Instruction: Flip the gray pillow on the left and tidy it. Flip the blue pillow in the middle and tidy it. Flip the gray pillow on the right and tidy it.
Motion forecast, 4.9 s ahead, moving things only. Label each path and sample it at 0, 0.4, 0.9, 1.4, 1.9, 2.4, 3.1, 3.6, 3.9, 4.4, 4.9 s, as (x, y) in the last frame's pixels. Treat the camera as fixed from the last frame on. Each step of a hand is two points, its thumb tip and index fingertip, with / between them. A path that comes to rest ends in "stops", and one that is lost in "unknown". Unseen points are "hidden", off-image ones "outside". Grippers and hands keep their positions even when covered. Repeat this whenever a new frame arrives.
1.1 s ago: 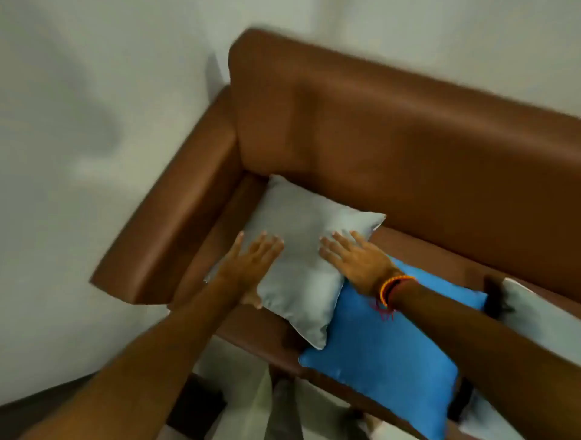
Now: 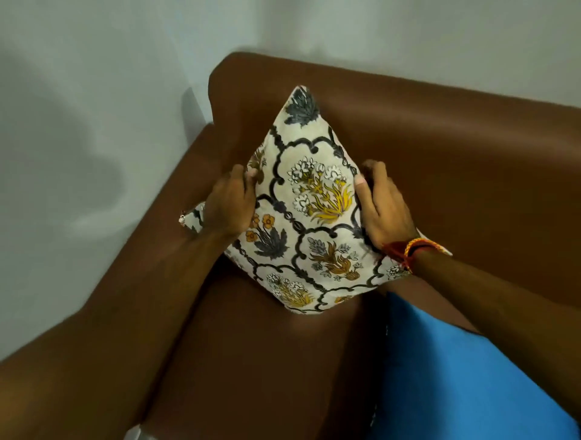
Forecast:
blue patterned pillow: (463, 386) (463, 386) (463, 386) (473, 432) (511, 260) (505, 259) (549, 275) outside stops
left hand: (252, 168)/(247, 180) (292, 182)/(271, 146) outside/(445, 423) outside (489, 240)/(484, 216) (513, 228)/(463, 225) outside outside outside outside outside
right hand: (358, 176)/(359, 170) (322, 188)/(335, 148) outside/(506, 419) outside outside outside outside outside outside outside outside

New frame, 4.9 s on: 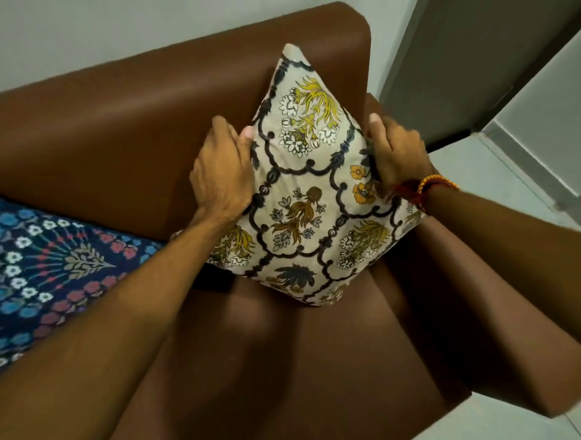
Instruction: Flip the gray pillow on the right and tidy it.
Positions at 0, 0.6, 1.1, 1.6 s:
blue patterned pillow: (50, 272) (50, 272) outside outside
gray and cream floral pillow: (309, 191) (296, 199) (199, 239) (199, 239)
left hand: (245, 122)/(229, 135) (185, 172)/(160, 129) outside outside
right hand: (372, 113)/(370, 139) (248, 163)/(257, 109) outside outside

